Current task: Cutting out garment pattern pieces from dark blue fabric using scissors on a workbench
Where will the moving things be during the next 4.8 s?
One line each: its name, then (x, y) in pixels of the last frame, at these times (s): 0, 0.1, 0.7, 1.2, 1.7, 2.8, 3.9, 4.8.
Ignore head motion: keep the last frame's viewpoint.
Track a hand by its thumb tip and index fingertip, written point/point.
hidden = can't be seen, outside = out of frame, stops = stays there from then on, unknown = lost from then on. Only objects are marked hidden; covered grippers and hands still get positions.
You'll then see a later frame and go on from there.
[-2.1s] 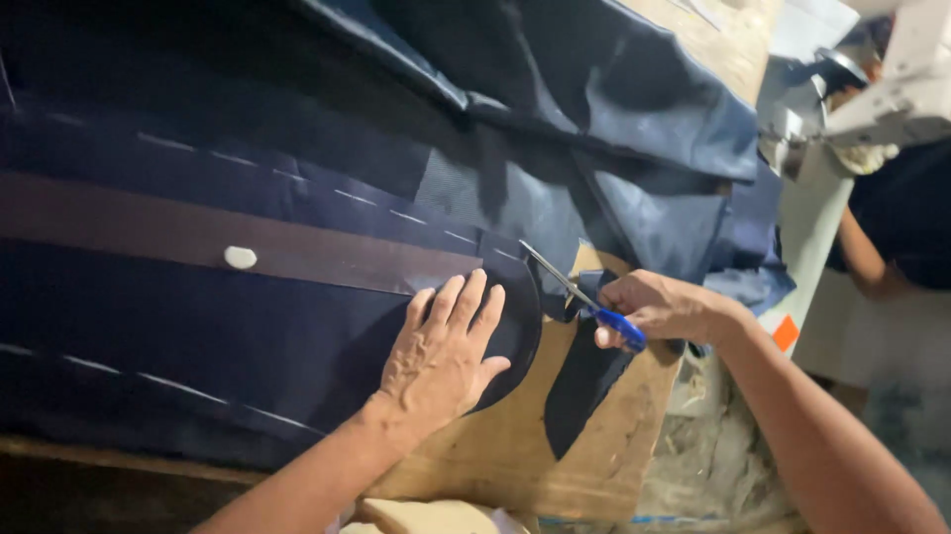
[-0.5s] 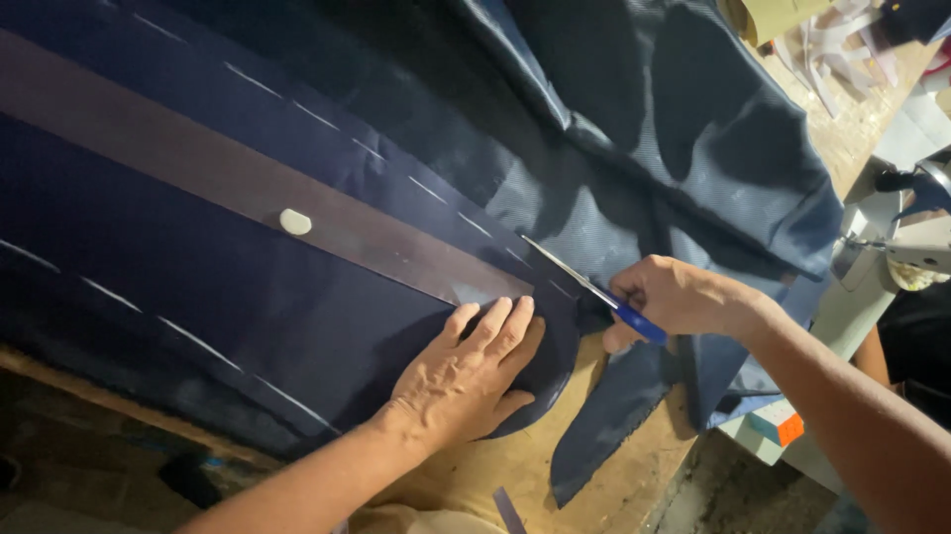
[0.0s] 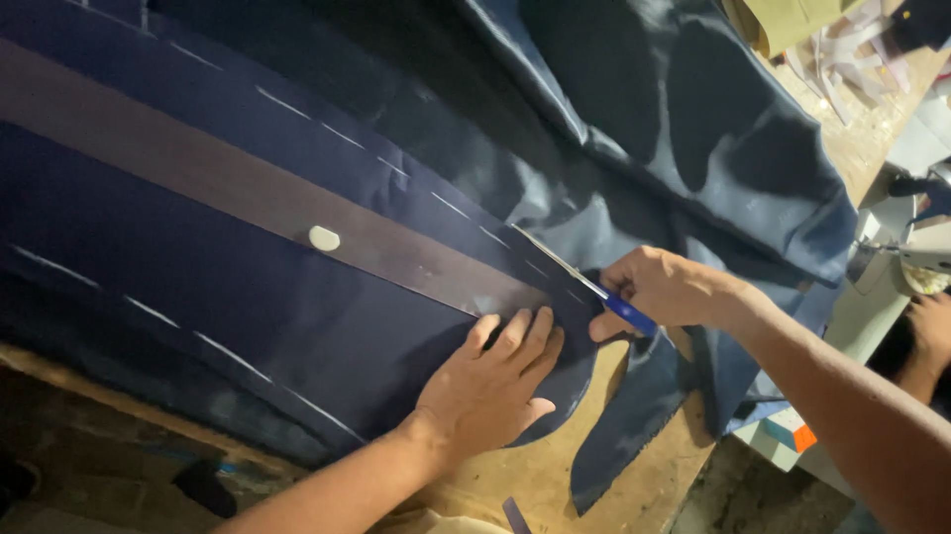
blue-handled scissors: (594, 288) (595, 283) (564, 261) (543, 247) (505, 223) (447, 175) (359, 119) (303, 87)
left hand: (551, 405)/(558, 329) (550, 404)/(557, 330) (544, 407)/(554, 327) (549, 406)/(556, 325) (549, 407)/(555, 327) (522, 419)/(522, 326) (210, 198)/(191, 101) (191, 188)/(180, 96)
right hand: (593, 333)/(630, 317) (592, 332)/(623, 320) (563, 310)/(592, 295) (538, 295)/(575, 279) (502, 272)/(541, 260) (447, 223)/(485, 209) (353, 171)/(405, 154) (292, 137)/(344, 118)

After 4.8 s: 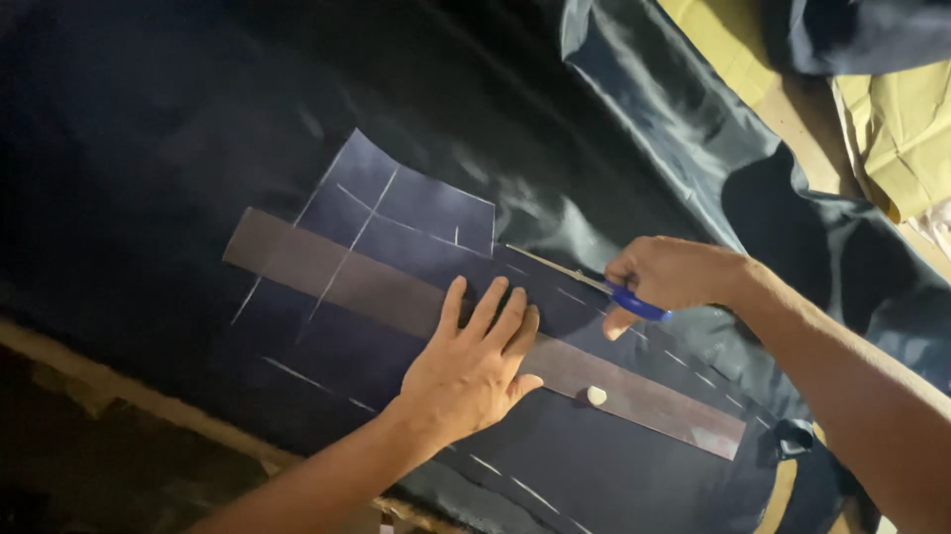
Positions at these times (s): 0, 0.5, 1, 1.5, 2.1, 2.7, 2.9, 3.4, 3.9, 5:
blue-handled scissors: (599, 285) (586, 277) (566, 308) (499, 306) (493, 294) (557, 227) (553, 224) (534, 216) (499, 204) (441, 183)
left hand: (541, 374)/(533, 307) (539, 380)/(529, 310) (451, 293)/(472, 220) (441, 291)/(466, 218) (437, 291)/(459, 218) (446, 325)/(459, 239) (447, 324)/(457, 232) (446, 324)/(455, 234) (383, 275)/(358, 171) (377, 276)/(353, 164)
right hand: (600, 327)/(630, 308) (625, 292)/(596, 302) (550, 341)/(583, 353) (454, 322)/(491, 356) (449, 314)/(486, 350) (552, 273)/(586, 261) (552, 255)/(583, 252) (531, 256)/(564, 241) (502, 261)/(546, 220) (432, 240)/(481, 214)

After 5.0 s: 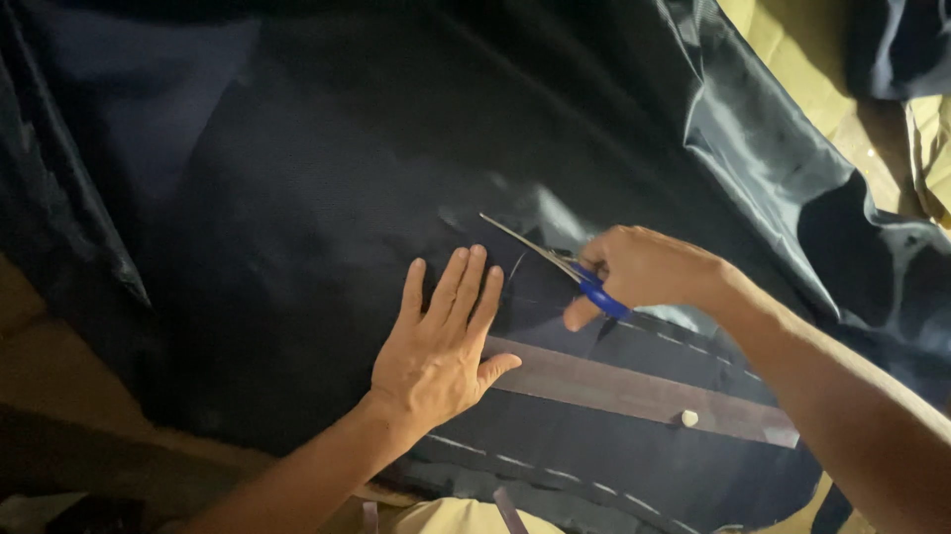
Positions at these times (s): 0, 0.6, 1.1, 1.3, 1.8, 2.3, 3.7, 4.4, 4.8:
blue-handled scissors: (568, 270) (789, 485) outside outside outside outside outside outside outside
left hand: (522, 363)/(496, 269) (523, 378)/(518, 297) outside outside outside outside outside outside outside
right hand: (567, 326)/(610, 300) (750, 524)/(772, 523) outside outside outside outside outside outside outside

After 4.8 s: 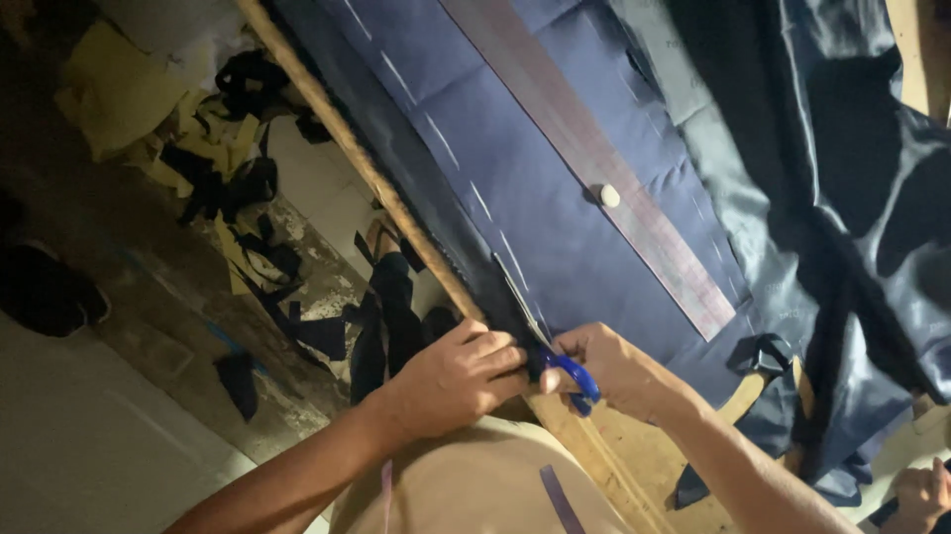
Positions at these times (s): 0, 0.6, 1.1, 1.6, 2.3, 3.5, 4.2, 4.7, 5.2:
blue-handled scissors: (544, 341) (529, 305) (516, 272) (491, 233) (458, 179) (396, 85) (356, 35) outside (547, 249)
left hand: (528, 383)/(523, 378) (494, 395)/(505, 380) (481, 398)/(496, 385) (495, 375)/(487, 378) (496, 359)/(480, 354) (501, 384)/(505, 369) (493, 396)/(513, 377) (508, 381)/(517, 382) (418, 238)/(417, 231)
right hand: (533, 381)/(551, 379) (519, 351)/(545, 352) (515, 321)/(537, 323) (485, 279)/(508, 279) (449, 226)/(476, 221) (383, 134)/(425, 127) (333, 78)/(392, 73) (299, 35)/(365, 47) (507, 304)/(536, 298)

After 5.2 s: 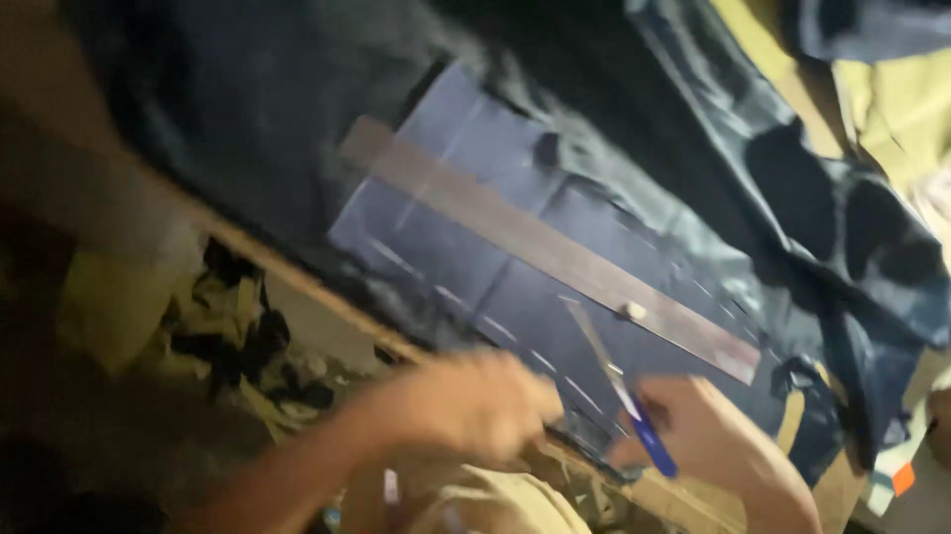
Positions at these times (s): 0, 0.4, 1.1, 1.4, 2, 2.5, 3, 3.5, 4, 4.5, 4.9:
blue-handled scissors: (624, 395) outside outside outside outside (349, 420) (249, 324) (256, 298) (277, 264) (295, 245) (315, 200)
large dark satin fabric: (580, 82) (580, 82) (580, 82) (580, 82) (580, 82) (331, 24) (299, 39) (311, 48) (321, 34) (328, 19) (322, 17)
long brown ruler: (542, 249) (542, 249) (636, 273) stops
left hand: (530, 433)/(518, 419) (509, 235)/(521, 199) (629, 306)/(640, 285) outside (532, 465)/(548, 425) (262, 217)/(271, 206) (257, 198)/(257, 192) (250, 189)/(260, 193) (251, 183)/(260, 187) (250, 173)/(261, 185) (251, 171)/(260, 179)
right hand: (613, 453)/(635, 442) outside outside outside outside (334, 458)/(322, 458) (213, 334)/(211, 365) (215, 303)/(207, 342) (236, 274)/(230, 311) (260, 253)/(257, 284) (282, 207)/(270, 241)

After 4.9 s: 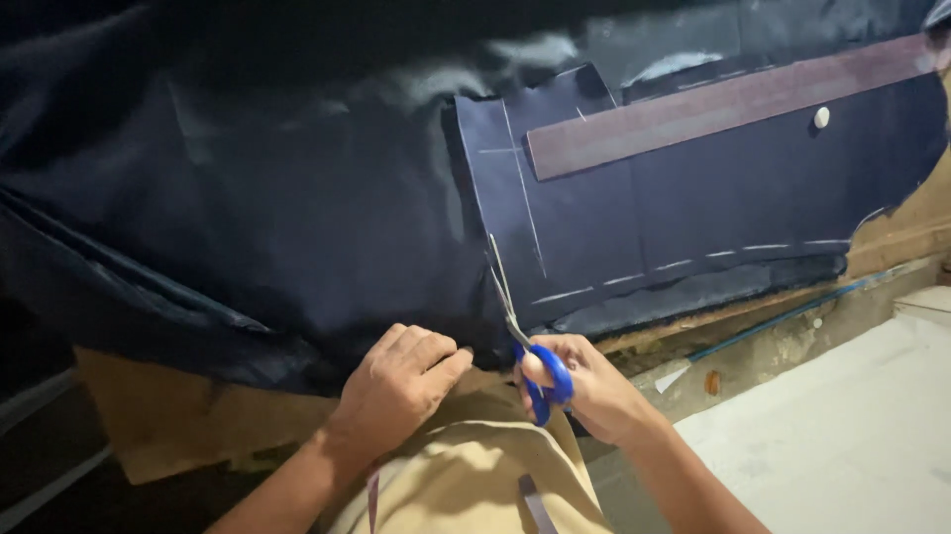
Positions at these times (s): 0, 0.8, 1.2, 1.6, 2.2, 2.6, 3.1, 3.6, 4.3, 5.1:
blue-handled scissors: (520, 337) (530, 386) (521, 357) (511, 329) (508, 297) (496, 256) (492, 247) (480, 199) (559, 231) (627, 382)
large dark satin fabric: (305, 156) (313, 166) (310, 155) (307, 141) (317, 127) (316, 109) (314, 98) (313, 94) (282, 39) outside
left hand: (454, 354)/(467, 355) (456, 355)/(460, 352) (447, 349)/(450, 351) (442, 346)/(446, 352) (441, 345)/(445, 353) (438, 345)/(439, 352) (436, 343)/(436, 352) (434, 343)/(440, 347) outside/(16, 3) (421, 65)/outside
right hand: (522, 370)/(524, 389) (537, 425)/(533, 436) (512, 383)/(527, 402) (502, 361)/(524, 376) (498, 321)/(526, 341) (491, 282)/(517, 308) (480, 271)/(511, 288) (472, 220)/(496, 251) (565, 262)/(548, 290) (611, 418)/(618, 422)

